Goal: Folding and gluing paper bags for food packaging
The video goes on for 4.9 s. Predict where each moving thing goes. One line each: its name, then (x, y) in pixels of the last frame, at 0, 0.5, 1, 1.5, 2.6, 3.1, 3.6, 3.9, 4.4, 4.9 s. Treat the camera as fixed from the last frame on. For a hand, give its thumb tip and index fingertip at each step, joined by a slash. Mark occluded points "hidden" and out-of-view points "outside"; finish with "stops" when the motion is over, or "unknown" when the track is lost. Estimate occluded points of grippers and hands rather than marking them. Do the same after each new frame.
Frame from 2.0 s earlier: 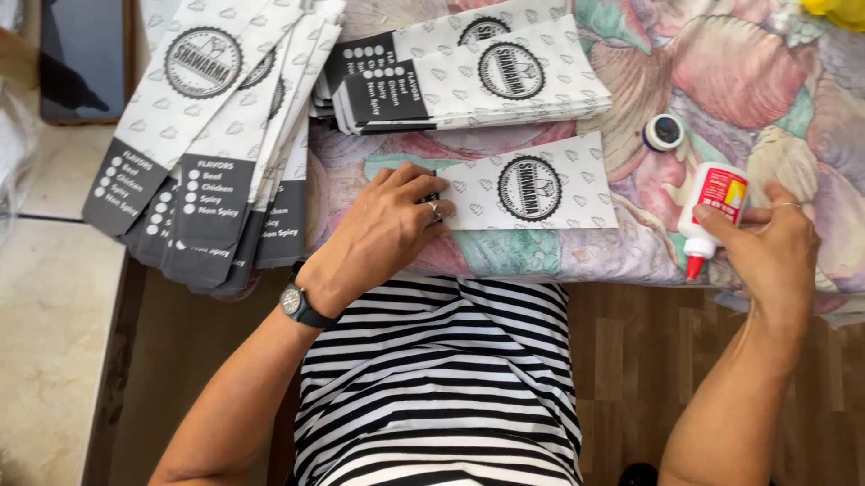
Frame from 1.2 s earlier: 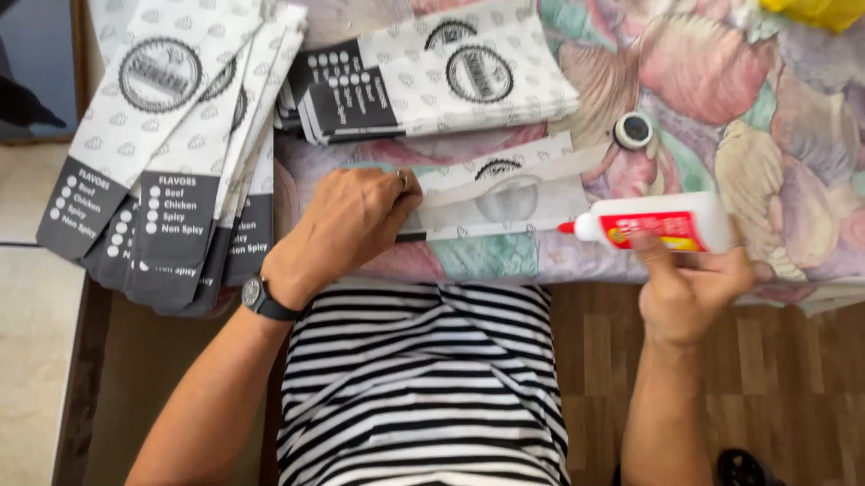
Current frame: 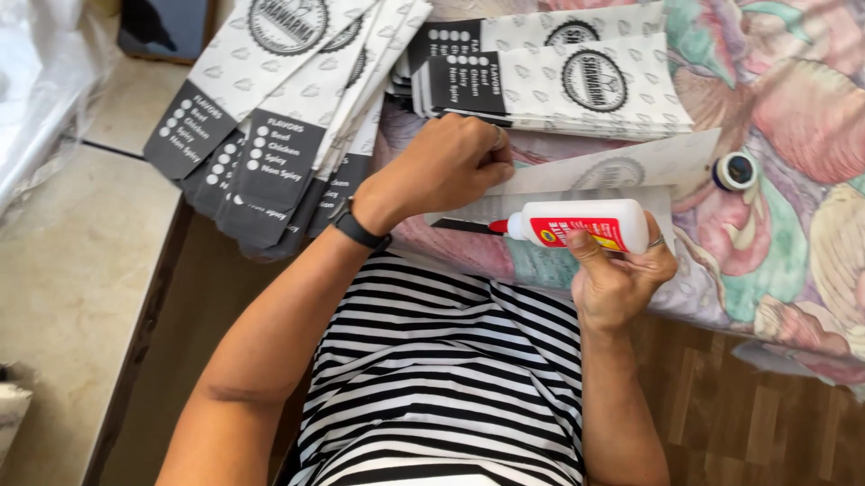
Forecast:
white glue bottle with red nozzle: (577, 225) (686, 224) (761, 259) outside (829, 268) (786, 256) stops
printed shawarma paper bag: (568, 186) (570, 186) (568, 197) (565, 197) (557, 190) (557, 185) (546, 184) (548, 182) (549, 203) (550, 210)
left hand: (506, 171)/(494, 174) (503, 170)/(492, 183) (499, 181)/(481, 191) (492, 187)/(467, 201) (496, 198)/(478, 212) (478, 216)/(486, 211) (447, 224)/(459, 206) (447, 226)/(462, 211) (438, 224)/(457, 215) (438, 222)/(476, 209)
right hand: (571, 232)/(620, 214) (677, 230)/(743, 212) (754, 253)/(786, 259) outside (848, 262)/(858, 265) (702, 226)/(697, 226) (631, 221)/(620, 223) (629, 221)/(622, 221) (627, 253)/(625, 246) (622, 266)/(619, 266)

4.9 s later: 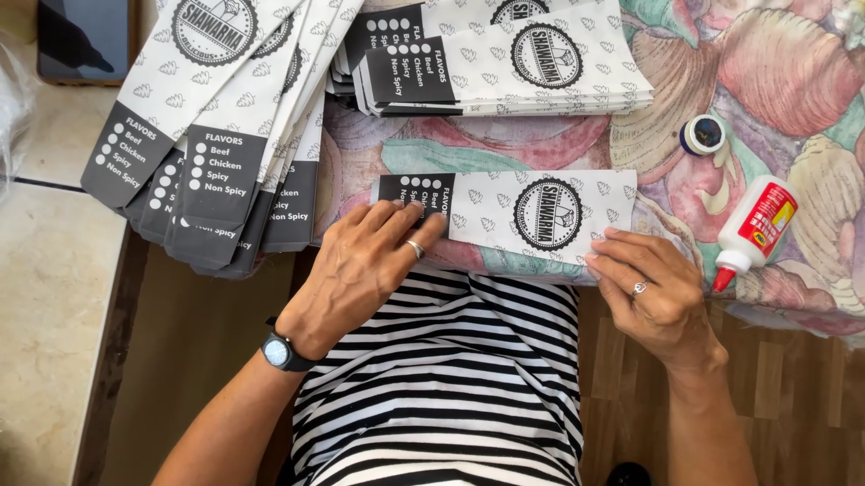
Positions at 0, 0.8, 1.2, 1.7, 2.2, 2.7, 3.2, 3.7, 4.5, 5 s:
white glue bottle with red nozzle: (755, 227) (755, 227) (755, 227) (755, 227) (755, 227) (755, 227) (755, 227) (763, 241) (668, 253) (745, 312)
printed shawarma paper bag: (511, 211) (513, 216) (517, 222) (518, 218) (495, 265) (422, 169) (212, 78) (205, 102) stops
printed shawarma paper bag: (508, 65) (508, 65) (508, 65) (508, 65) (508, 65) (571, 123) (541, 214) stops
left hand: (401, 233)/(437, 217) (522, 248)/(530, 212) (465, 238)/(432, 175) (473, 241)/(407, 170) (457, 270)/(481, 238) (344, 190)/(351, 199) (261, 127)/(281, 115) (481, 251)/(481, 224) (471, 208)/(449, 218) (468, 211)/(451, 220)
right hand: (594, 259)/(590, 260) (533, 265)/(557, 175) (538, 267)/(567, 177) (573, 280)/(639, 178) (572, 119)/(558, 89) (630, 189)/(613, 181) (715, 244)/(749, 219) (756, 243)/(783, 230) (657, 257)/(711, 240) (717, 302)/(777, 291)

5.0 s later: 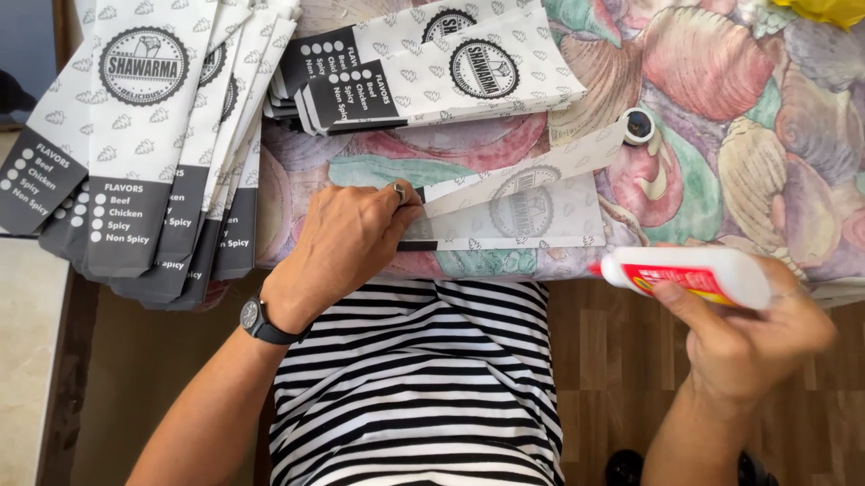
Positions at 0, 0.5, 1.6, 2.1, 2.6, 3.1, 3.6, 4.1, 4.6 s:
white glue bottle with red nozzle: (687, 277) (758, 257) (706, 241) (518, 236) (588, 214) (677, 206) stops
printed shawarma paper bag: (493, 203) (496, 204) (498, 205) (504, 191) (505, 187) (488, 210) (488, 206) (486, 205) (495, 203)
left hand: (415, 205)/(400, 216) (412, 200)/(399, 211) (416, 200)/(393, 217) (413, 190)/(400, 198) (435, 211)/(417, 214) (432, 253)/(422, 227) (404, 245)/(415, 232) (409, 245)/(419, 245) (492, 235)/(484, 176)
right hand: (660, 270)/(713, 254) (821, 290)/(764, 265) (702, 240)/(755, 230) (516, 241)/(558, 233) (595, 227)/(650, 192) (696, 190)/(716, 178) (553, 232)/(550, 231) (502, 234)/(503, 168) (513, 240)/(512, 163)

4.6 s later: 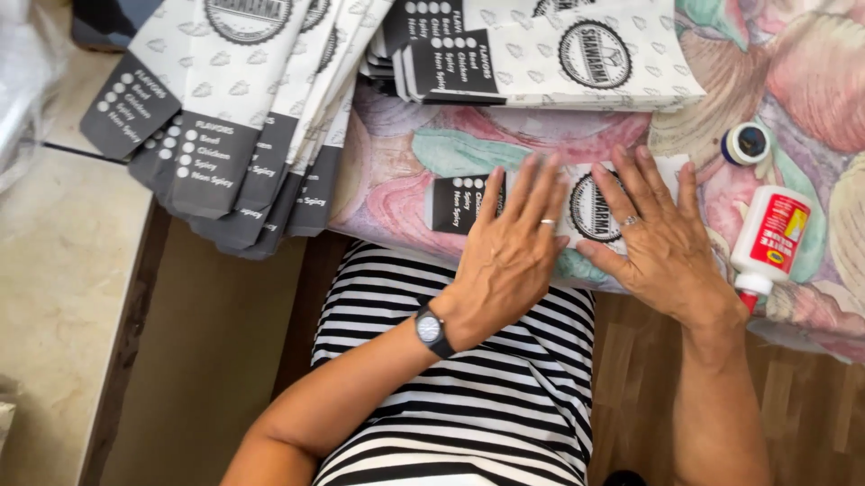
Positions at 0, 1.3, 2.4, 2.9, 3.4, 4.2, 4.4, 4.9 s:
printed shawarma paper bag: (565, 205) (563, 237) (276, 82) stops
printed shawarma paper bag: (554, 62) (554, 62) (548, 204) (550, 198) (547, 203) stops
left hand: (563, 239)/(567, 176) (495, 264)/(545, 231) (531, 228)/(530, 208) (558, 270)/(580, 258) (569, 278)/(592, 255) (532, 267)/(558, 202) (480, 246)/(486, 210) (473, 243)/(473, 225)
right hand: (582, 247)/(597, 166) (626, 143)/(639, 86) (636, 249)/(636, 235) (639, 228)/(641, 224) (642, 214)/(647, 210) (562, 243)/(566, 226) (555, 242)/(560, 229) (538, 250)/(543, 239)

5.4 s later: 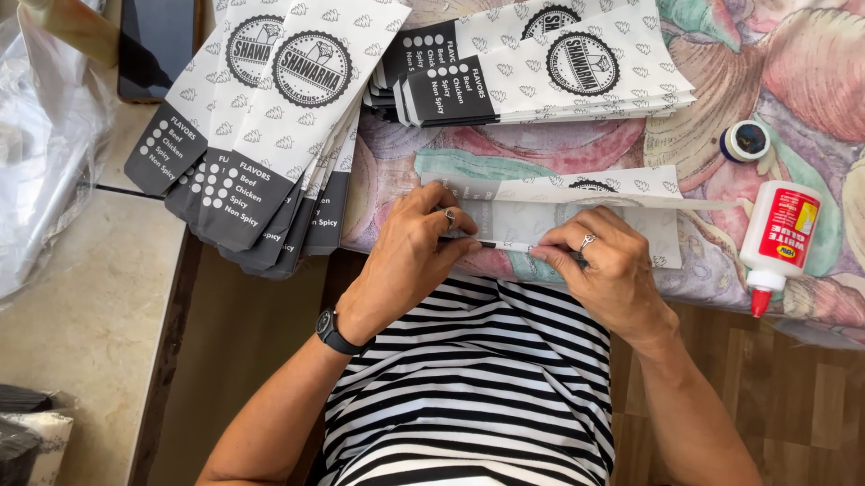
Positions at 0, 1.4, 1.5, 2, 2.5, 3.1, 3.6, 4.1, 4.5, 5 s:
printed shawarma paper bag: (547, 219) (568, 211) (564, 213) (560, 214) (555, 213) (557, 209) (553, 209) (556, 209) (549, 205) (549, 205)
left hand: (478, 242)/(472, 234) (483, 263)/(510, 246) (483, 264)/(501, 252) (401, 248)/(442, 230) (415, 247)/(447, 225) (445, 245)/(465, 225) (445, 245)/(460, 231) (438, 233)/(462, 230) (455, 227)/(459, 225) (456, 235)/(470, 216)
right hand: (534, 242)/(545, 245) (583, 274)/(566, 257) (558, 286)/(545, 257) (616, 288)/(643, 255) (655, 276)/(664, 269) (643, 255)/(633, 253) (656, 246)/(629, 249) (660, 247)/(635, 252) (632, 253)/(627, 248) (632, 252)/(627, 247)

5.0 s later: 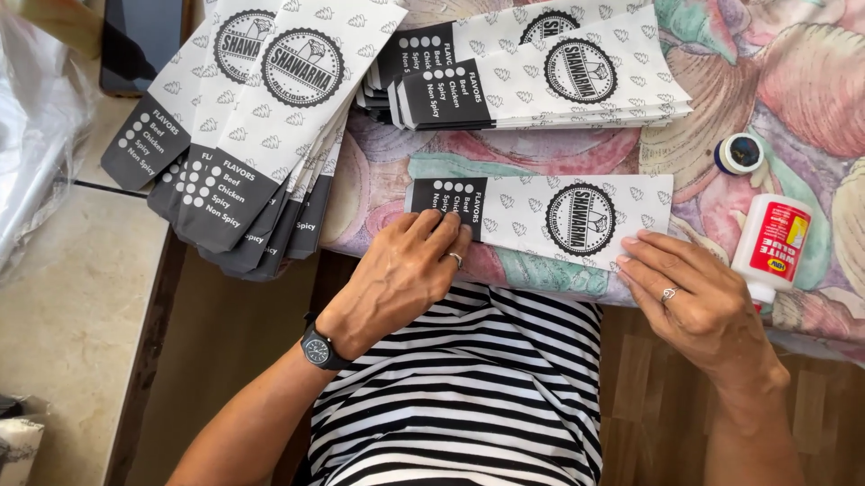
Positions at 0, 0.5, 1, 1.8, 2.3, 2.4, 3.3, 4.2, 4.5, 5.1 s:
left hand: (448, 244)/(463, 226) (454, 246)/(454, 248) (458, 248)/(478, 234) (465, 257)/(484, 237) (464, 252)/(466, 247) (510, 236)/(519, 221) (440, 229)/(421, 178) (442, 239)/(421, 184) (442, 237)/(423, 180) (489, 247)/(506, 220)
right hand: (625, 266)/(620, 261) (632, 263)/(612, 259) (644, 266)/(576, 254) (529, 246)/(526, 241) (540, 255)/(555, 182) (540, 258)/(552, 182) (589, 269)/(610, 176) (546, 304)/(583, 200) (642, 246)/(674, 171) (757, 258)/(777, 255)

